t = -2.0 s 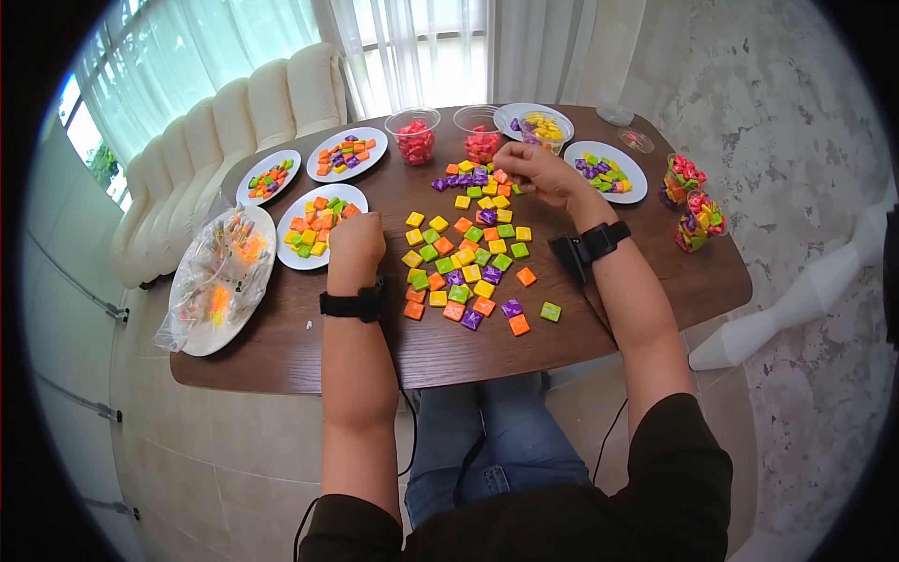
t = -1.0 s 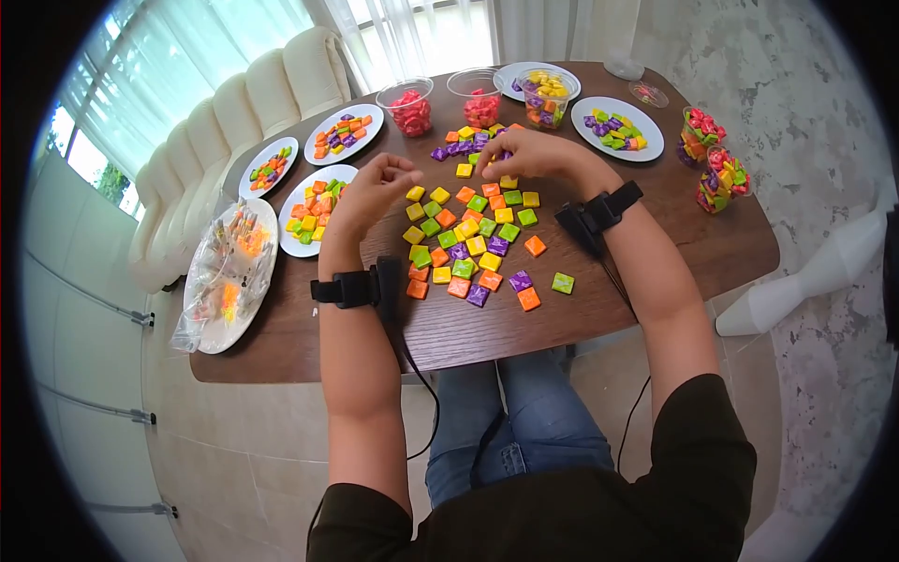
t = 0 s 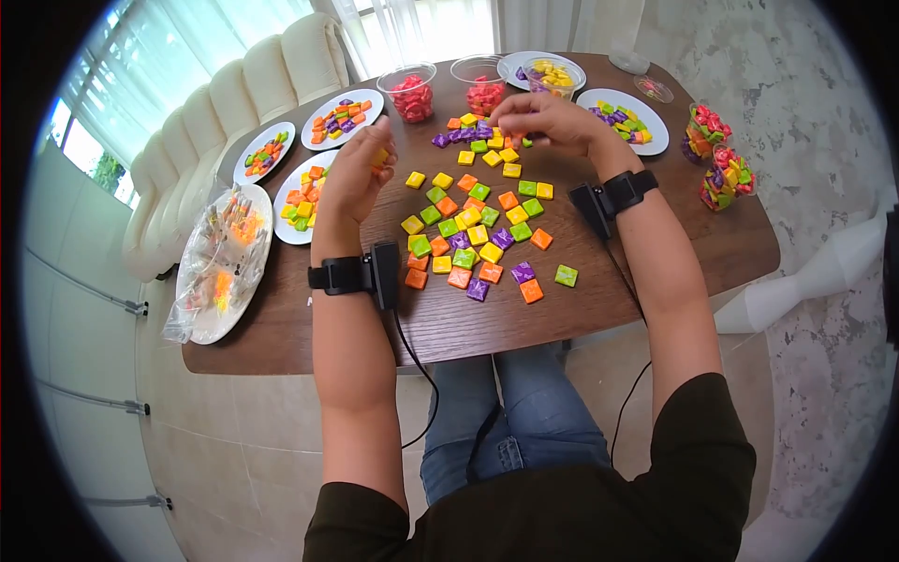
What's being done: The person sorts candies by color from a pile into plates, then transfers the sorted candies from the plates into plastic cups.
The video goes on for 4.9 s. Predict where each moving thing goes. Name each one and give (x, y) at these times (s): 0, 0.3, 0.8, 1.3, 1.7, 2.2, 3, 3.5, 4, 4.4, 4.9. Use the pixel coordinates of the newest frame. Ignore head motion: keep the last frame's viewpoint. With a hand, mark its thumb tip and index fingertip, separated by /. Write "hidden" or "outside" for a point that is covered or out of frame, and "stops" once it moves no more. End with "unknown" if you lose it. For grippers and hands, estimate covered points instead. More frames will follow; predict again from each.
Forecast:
yellow square candy: (416, 180) (416, 180) (410, 191) (418, 129) (441, 118) (493, 92) hidden hidden hidden hidden hidden
yellow square candy: (381, 156) hidden hidden hidden (425, 137) (514, 99) hidden hidden hidden hidden hidden
yellow square candy: (412, 225) (412, 225) (412, 225) (412, 225) (412, 225) (412, 225) (412, 225) (408, 227) (435, 170) (453, 180) hidden
yellow square candy: (544, 190) (544, 190) (544, 190) (544, 190) (544, 190) (544, 190) (544, 190) (543, 200) (545, 198) (476, 155) hidden
left hand: (384, 129)/(395, 130) (416, 189)/(416, 163) (412, 201)/(410, 185) (410, 123)/(428, 119) (459, 131)/(447, 105) (467, 135)/(448, 97) (441, 220)/(432, 178) (419, 229)/(411, 197) (436, 156)/(438, 147) (446, 135)/(477, 153) (439, 137)/(456, 142)
right hand: (506, 125)/(497, 127) (514, 177)/(511, 164) (511, 181)/(509, 169) (501, 168)/(501, 158) (462, 120)/(446, 140) (498, 71)/(486, 81) (608, 106)/(614, 96) (548, 201)/(533, 174) (551, 202)/(532, 182) (496, 148)/(491, 134) (522, 188)/(513, 168)

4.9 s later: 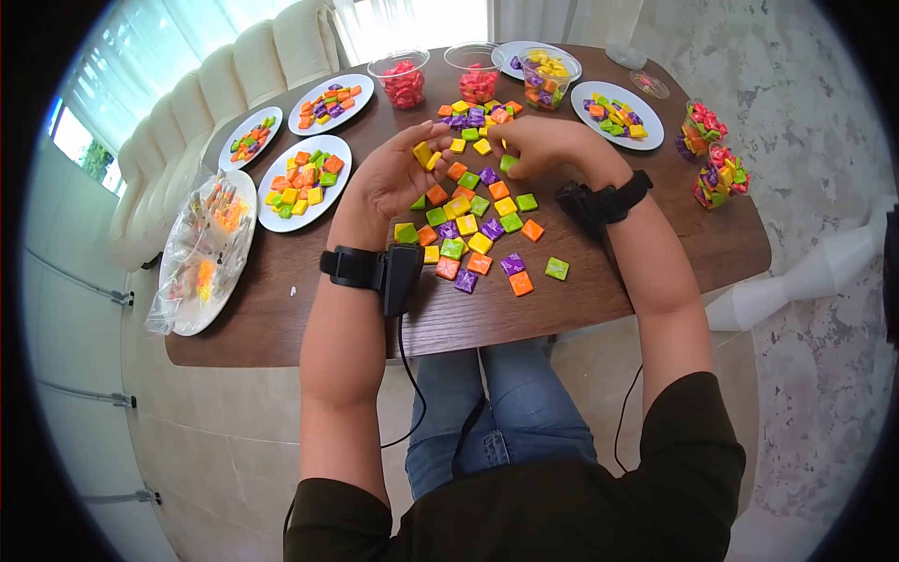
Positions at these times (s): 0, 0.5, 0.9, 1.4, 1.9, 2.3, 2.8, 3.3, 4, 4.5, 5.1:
green square candy: (508, 163) (421, 148) hidden hidden hidden hidden hidden hidden hidden hidden hidden
purple square candy: (489, 176) (489, 176) (487, 168) (424, 141) hidden hidden hidden hidden hidden hidden hidden
orange square candy: (499, 190) (499, 190) (499, 190) (500, 193) (453, 145) hidden hidden hidden hidden hidden hidden
green square candy: (527, 202) (527, 202) (527, 202) (527, 202) (527, 202) (527, 207) (455, 146) hidden hidden hidden hidden
handful of yellow, green and orange candies: (426, 155) (421, 154) (418, 155) (418, 151) (440, 167) (423, 153) (444, 165) (331, 130) (333, 133) (327, 135) (393, 144)
yellow square candy: (431, 254) (431, 254) (431, 254) (431, 254) (431, 254) (431, 254) (431, 254) (425, 263) (431, 236) hidden hidden
green square candy: (556, 268) (556, 268) (556, 268) (556, 268) (556, 268) (556, 268) (556, 268) (556, 262) (556, 252) (555, 239) (554, 224)
left hand: (430, 122)/(448, 129) (428, 122)/(444, 124) (424, 124)/(441, 126) (421, 120)/(440, 124) (438, 125)/(462, 139) (427, 121)/(445, 124) (432, 119)/(459, 135) (328, 108)/(343, 104) (331, 113)/(343, 109) (325, 114)/(333, 113) (393, 122)/(413, 116)
right hand: (514, 178)/(505, 157) (489, 171)/(481, 159) (490, 173)/(489, 158) (506, 194)/(495, 177) (482, 152)/(476, 131) (519, 214)/(504, 192) (476, 144)/(469, 114) (460, 300)/(426, 294) (524, 266)/(510, 265) (423, 281)/(393, 264) (472, 181)/(466, 160)

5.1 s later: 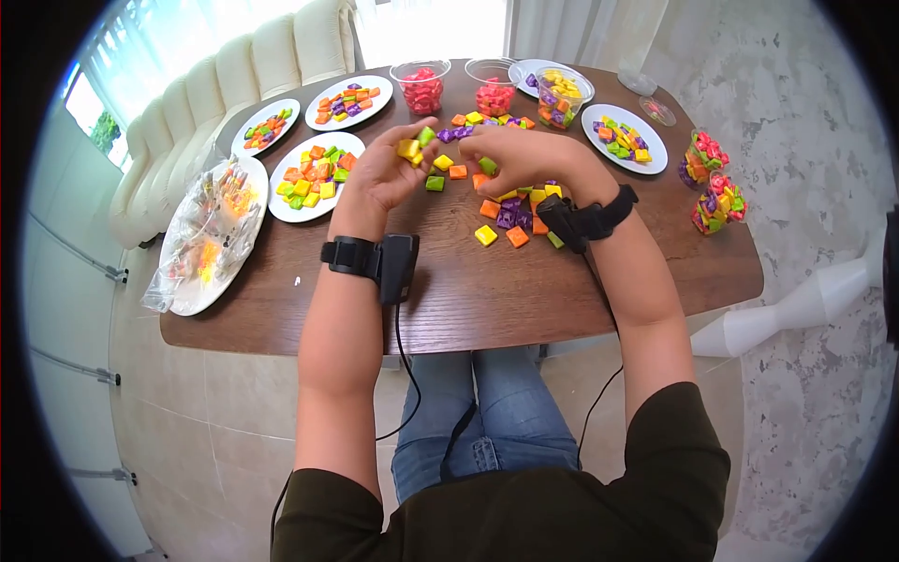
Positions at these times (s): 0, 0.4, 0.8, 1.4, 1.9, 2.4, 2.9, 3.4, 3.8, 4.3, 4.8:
handful of yellow, green and orange candies: (414, 146) (464, 176) (450, 163) (461, 168) (316, 124) (315, 153) (319, 167) stops
left hand: (413, 126)/(432, 122) (454, 135)/(481, 145) (445, 131)/(465, 139) (449, 130)/(475, 140) (333, 121)/(326, 118) (316, 151)/(311, 143) (391, 142)/(391, 124) (418, 208)/(417, 165) (418, 212)/(424, 168) (425, 204)/(423, 184) (446, 132)/(460, 130)
right hand: (485, 190)/(481, 169) (469, 152)/(467, 131) (500, 182)/(495, 163) (473, 132)/(470, 115) (490, 126)/(491, 107) (524, 131)/(527, 117) (438, 141)/(438, 117) (453, 161)/(452, 142) (515, 146)/(499, 132) (511, 186)/(502, 166) (508, 140)/(499, 127)

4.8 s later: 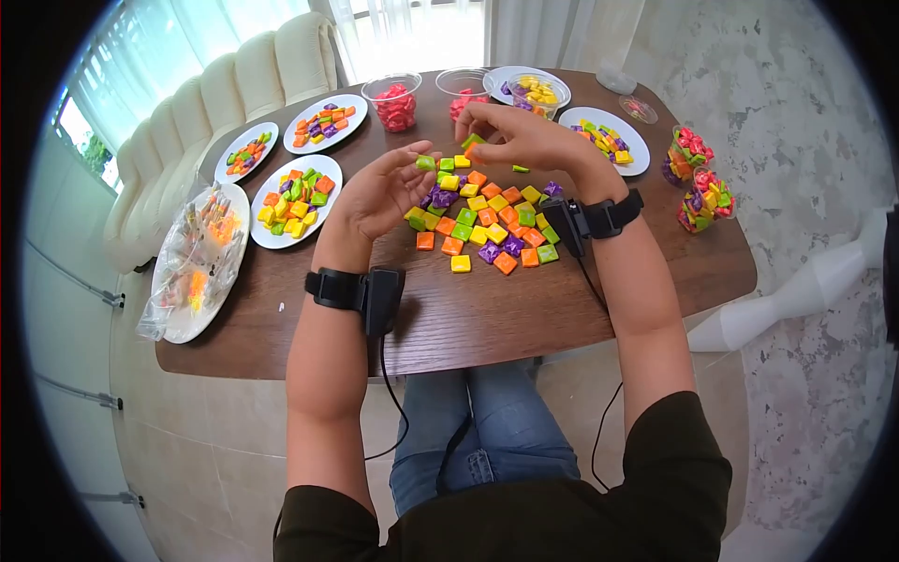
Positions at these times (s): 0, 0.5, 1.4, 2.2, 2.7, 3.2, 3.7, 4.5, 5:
handful of green and orange candies: (426, 163) (392, 177) (412, 169) (420, 176) (388, 142) (457, 145) (542, 57) (532, 105) (532, 105)
left hand: (413, 152)/(428, 148) (425, 182)/(417, 179) (412, 145)/(433, 146) (417, 151)/(433, 150) (409, 135)/(411, 125) (402, 125)/(416, 117) (421, 170)/(410, 160) (434, 201)/(415, 176) (421, 231)/(411, 189)
right hand: (476, 155)/(466, 142) (517, 173)/(507, 162) (502, 197)/(492, 183) (488, 194)/(477, 180) (439, 144)/(422, 160) (454, 121)/(443, 134) (534, 68)/(539, 66) (526, 70)/(536, 58) (549, 214)/(543, 182)

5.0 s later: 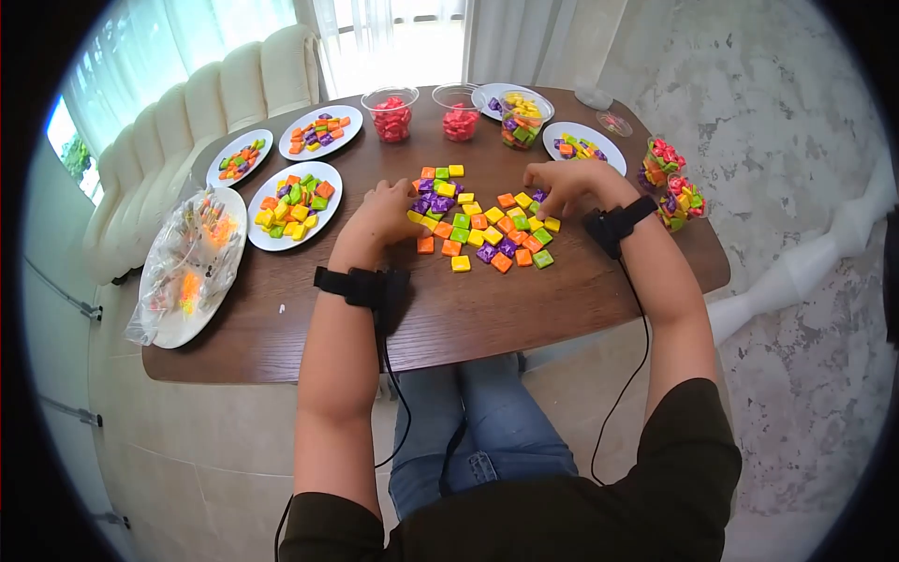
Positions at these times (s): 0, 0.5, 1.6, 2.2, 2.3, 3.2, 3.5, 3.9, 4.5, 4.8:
handful of purple, yellow and orange candies: hidden hidden hidden (432, 187) (416, 195) (421, 196) (422, 197) (425, 186) (375, 152) (323, 107)
left hand: (422, 233)/(411, 195) (418, 228)/(411, 203) (424, 231)/(418, 221) (428, 154)/(448, 169) (422, 155)/(430, 167) (423, 213)/(410, 201) (424, 156)/(444, 169) (421, 154)/(437, 163) (385, 121)/(392, 127) (338, 109)/(330, 113)
right hand: (540, 217)/(533, 189) (472, 204)/(470, 192) (473, 198)/(462, 180) (438, 167)/(430, 144) (443, 171)/(432, 149) (468, 188)/(460, 185) (455, 153)/(451, 144) (455, 171)/(453, 157) (472, 219)/(458, 197) (470, 218)/(458, 193)

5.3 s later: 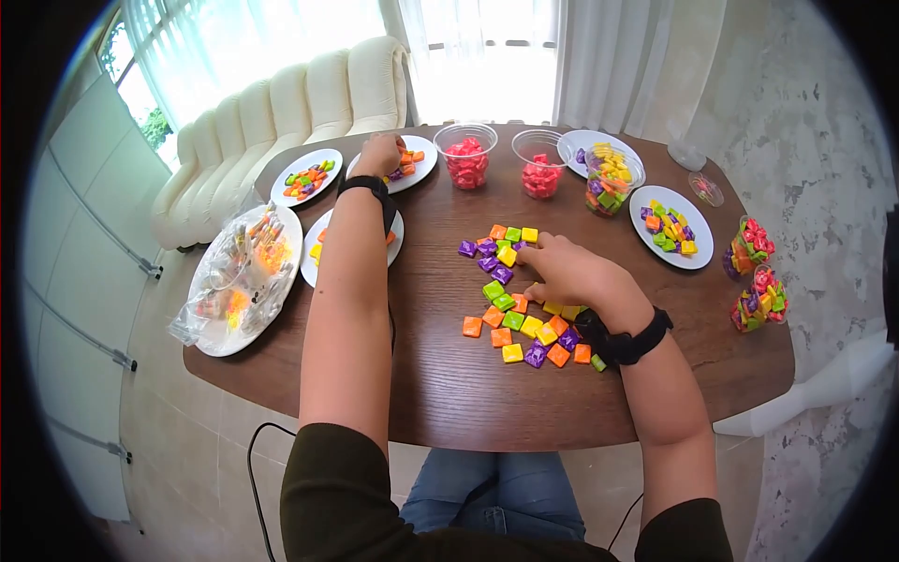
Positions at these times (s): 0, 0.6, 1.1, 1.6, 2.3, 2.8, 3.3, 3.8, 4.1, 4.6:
handful of purple and green candies: hidden hidden hidden hidden (491, 274) (512, 262) (483, 270) hidden hidden hidden
left hand: (396, 153)/(401, 147) (437, 158)/(439, 146) (488, 277)/(483, 243) (482, 282)/(485, 246) (490, 288)/(485, 264) (509, 235)/(529, 234) (498, 296)/(492, 271) (487, 305)/(479, 288) (488, 316)/(480, 296) (492, 314)/(488, 295)
right hand: (530, 298)/(523, 261) (536, 295)/(533, 264) (545, 288)/(539, 246) (517, 282)/(490, 238) (534, 286)/(528, 271) (527, 247)/(526, 223) (532, 334)/(501, 279) (530, 311)/(524, 283) (534, 310)/(533, 288) (535, 284)/(535, 270)

